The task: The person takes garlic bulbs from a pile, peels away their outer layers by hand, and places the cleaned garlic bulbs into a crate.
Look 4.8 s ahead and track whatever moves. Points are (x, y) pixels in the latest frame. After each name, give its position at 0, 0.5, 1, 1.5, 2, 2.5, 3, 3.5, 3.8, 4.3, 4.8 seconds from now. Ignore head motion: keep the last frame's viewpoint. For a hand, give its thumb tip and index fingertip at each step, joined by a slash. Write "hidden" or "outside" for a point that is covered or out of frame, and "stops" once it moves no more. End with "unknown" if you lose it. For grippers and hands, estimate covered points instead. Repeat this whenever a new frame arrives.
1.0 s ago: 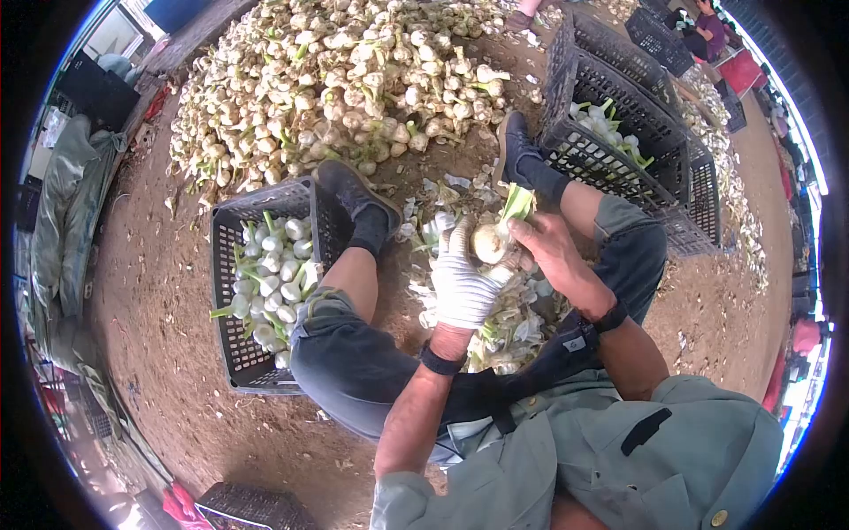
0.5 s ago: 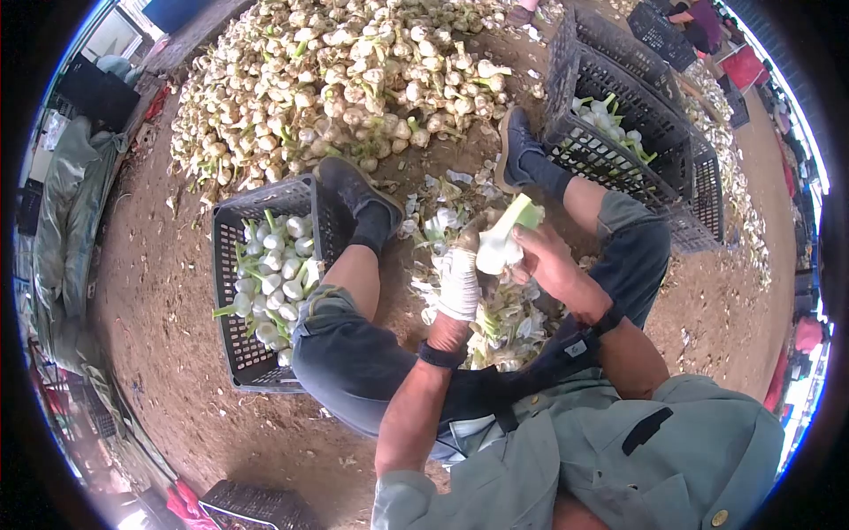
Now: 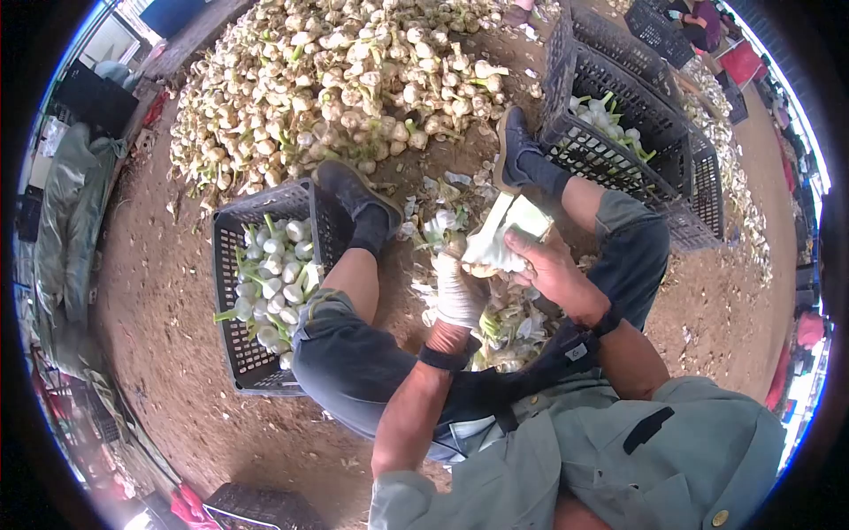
garlic bulb with green stem: (487, 252) (468, 248) (454, 259) (468, 259) (476, 253) (473, 252) (472, 248) (480, 246) (498, 257) (496, 261) (492, 245)
left hand: (453, 231)/(489, 227) (460, 229)/(462, 221) (408, 235)/(448, 218) (452, 238)/(459, 226) (450, 229)/(471, 229) (461, 237)/(461, 223) (468, 239)/(461, 222) (472, 237)/(465, 219) (490, 252)/(488, 226) (476, 243)/(489, 236) (487, 245)/(482, 223)
right hand: (515, 229)/(503, 235) (490, 240)/(487, 231) (493, 278)/(501, 243) (494, 259)/(500, 245) (514, 227)/(521, 219) (491, 254)/(496, 232) (496, 255)/(502, 244) (503, 244)/(509, 234) (507, 220)/(511, 215) (515, 225)/(515, 216) (506, 232)/(508, 235)

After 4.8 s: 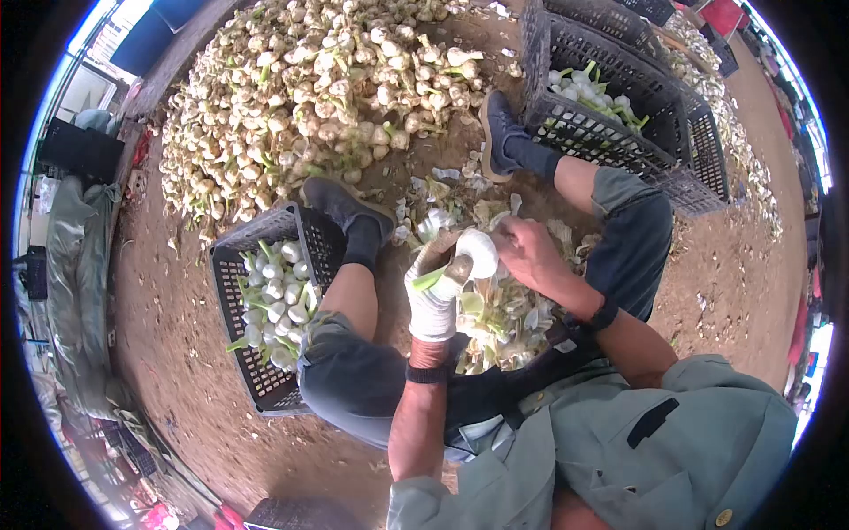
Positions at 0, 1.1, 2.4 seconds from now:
unpeeled garlic bulb: (399, 139) (390, 139) (459, 248)
left hand: (467, 257)/(461, 232) (463, 233)/(455, 220) (455, 248)/(453, 232)
right hand: (489, 236)/(494, 236) (388, 135)/(394, 121) (487, 216)/(479, 226)

